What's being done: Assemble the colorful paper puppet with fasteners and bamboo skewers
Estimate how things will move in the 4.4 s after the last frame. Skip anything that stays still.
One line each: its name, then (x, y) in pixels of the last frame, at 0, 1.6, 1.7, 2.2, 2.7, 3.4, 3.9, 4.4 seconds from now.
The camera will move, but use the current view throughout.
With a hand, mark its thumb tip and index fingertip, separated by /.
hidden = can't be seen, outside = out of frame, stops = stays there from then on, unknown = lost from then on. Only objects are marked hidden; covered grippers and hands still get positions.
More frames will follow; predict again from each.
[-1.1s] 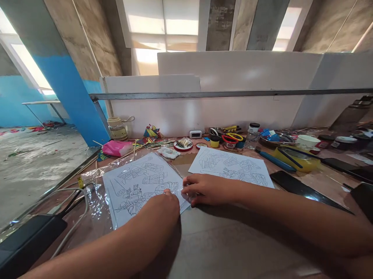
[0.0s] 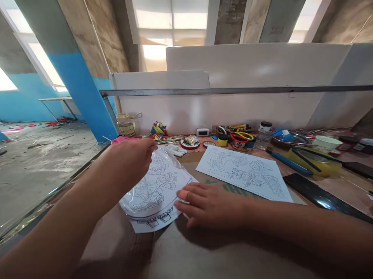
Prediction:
stack of drawings in clear plastic sleeve: (153, 188) (166, 120) (170, 132) (174, 129) (170, 137) (169, 137) (180, 106) (162, 147)

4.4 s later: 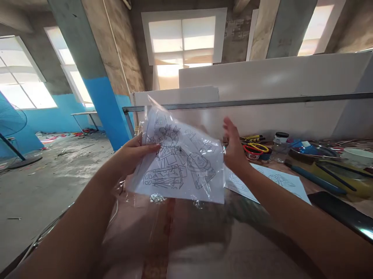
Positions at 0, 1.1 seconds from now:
stack of drawings in clear plastic sleeve: (178, 159) (189, 167)
left hand: (160, 147)/(161, 139) (146, 156)/(142, 153)
right hand: (214, 139)/(213, 124) (205, 155)/(203, 153)

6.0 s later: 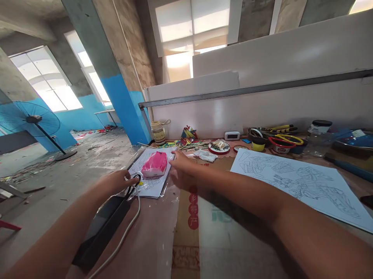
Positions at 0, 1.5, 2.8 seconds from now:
stack of drawings in clear plastic sleeve: (150, 177) (147, 166) (147, 166)
colorful paper puppets on bamboo skewers: (188, 136) (193, 124) (287, 141)
left hand: (140, 180)/(130, 182) (188, 116)/(186, 117) (237, 130)/(230, 117)

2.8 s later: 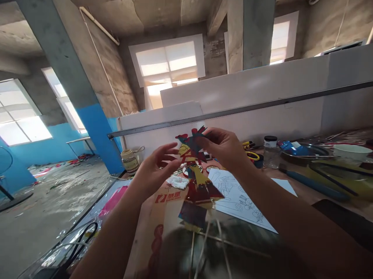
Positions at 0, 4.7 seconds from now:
colorful paper puppets on bamboo skewers: (197, 180) (208, 165)
left hand: (181, 162)/(179, 147) (169, 180)/(196, 182)
right hand: (195, 139)/(199, 143) (195, 134)/(195, 132)

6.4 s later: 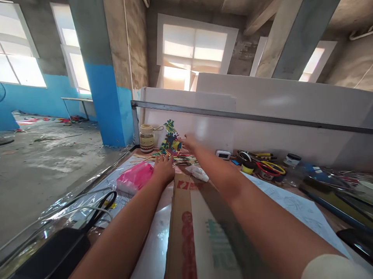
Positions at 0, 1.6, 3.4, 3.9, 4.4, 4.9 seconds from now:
white puppet template sheet: (286, 205) (265, 210) (277, 239) (303, 254) (294, 274) (289, 278)
left hand: (175, 166)/(174, 158) (221, 189)/(217, 186) (219, 186)/(216, 183) (229, 191)/(222, 189) (228, 204)/(223, 205) (229, 210)/(221, 203)
right hand: (179, 137)/(179, 136) (306, 251)/(292, 250) outside/(274, 262) outside/(259, 252) outside outside

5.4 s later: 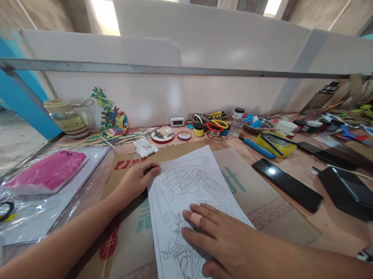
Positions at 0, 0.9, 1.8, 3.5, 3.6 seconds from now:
white puppet template sheet: (189, 209) (191, 211) (191, 211) (197, 216) (206, 230)
right hand: (202, 272)/(182, 234) (216, 257)/(197, 249) (223, 262)/(203, 243) (217, 216)/(207, 214) (218, 194)/(215, 196)

